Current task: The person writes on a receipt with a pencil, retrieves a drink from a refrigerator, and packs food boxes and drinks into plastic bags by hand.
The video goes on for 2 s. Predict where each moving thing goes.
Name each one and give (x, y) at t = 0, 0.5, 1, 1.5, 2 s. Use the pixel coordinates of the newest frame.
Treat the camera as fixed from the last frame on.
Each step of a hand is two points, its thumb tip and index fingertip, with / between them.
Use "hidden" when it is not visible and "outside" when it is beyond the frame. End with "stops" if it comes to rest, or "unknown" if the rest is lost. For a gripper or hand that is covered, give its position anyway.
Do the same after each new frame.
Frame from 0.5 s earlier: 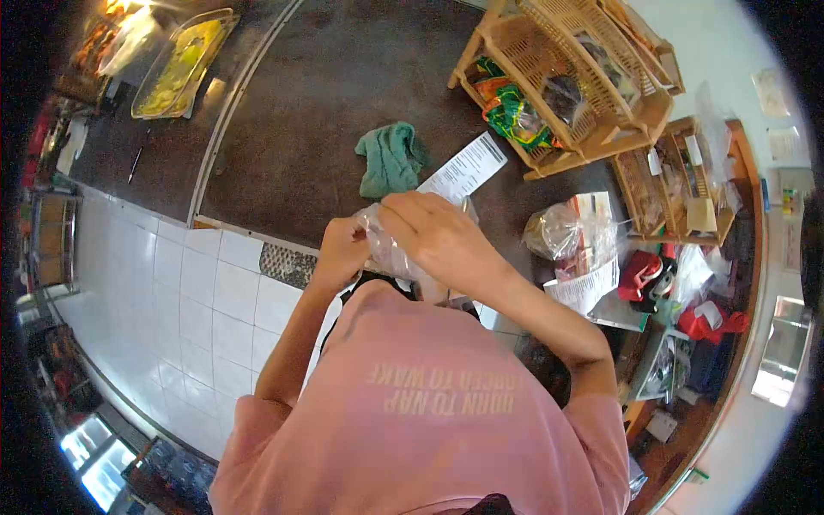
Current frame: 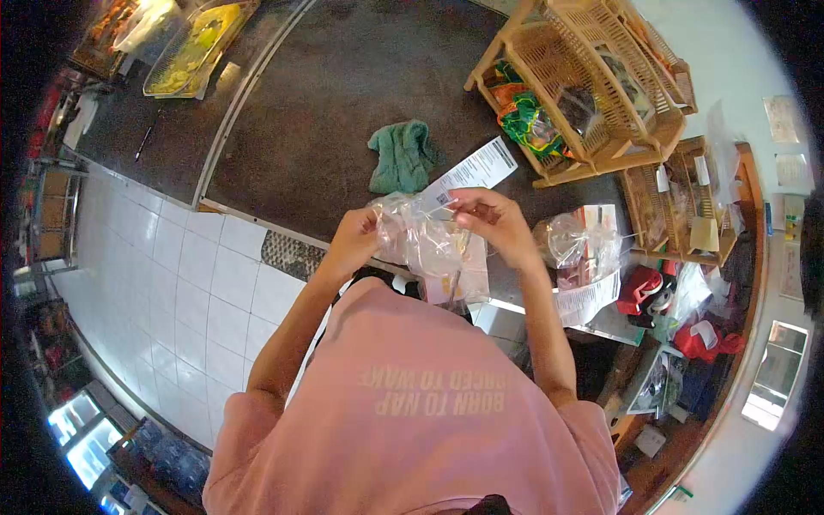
small clear plastic bag: (418, 234) (402, 244) (408, 234) (406, 233) (419, 234)
left hand: (400, 228)/(404, 224) (370, 214)/(359, 207) (372, 208)/(371, 201) (374, 203)/(372, 196) (381, 204)/(383, 197)
right hand: (462, 212)/(456, 198) (382, 218)/(378, 211) (388, 196)/(382, 187) (384, 197)/(379, 189) (394, 195)/(392, 187)

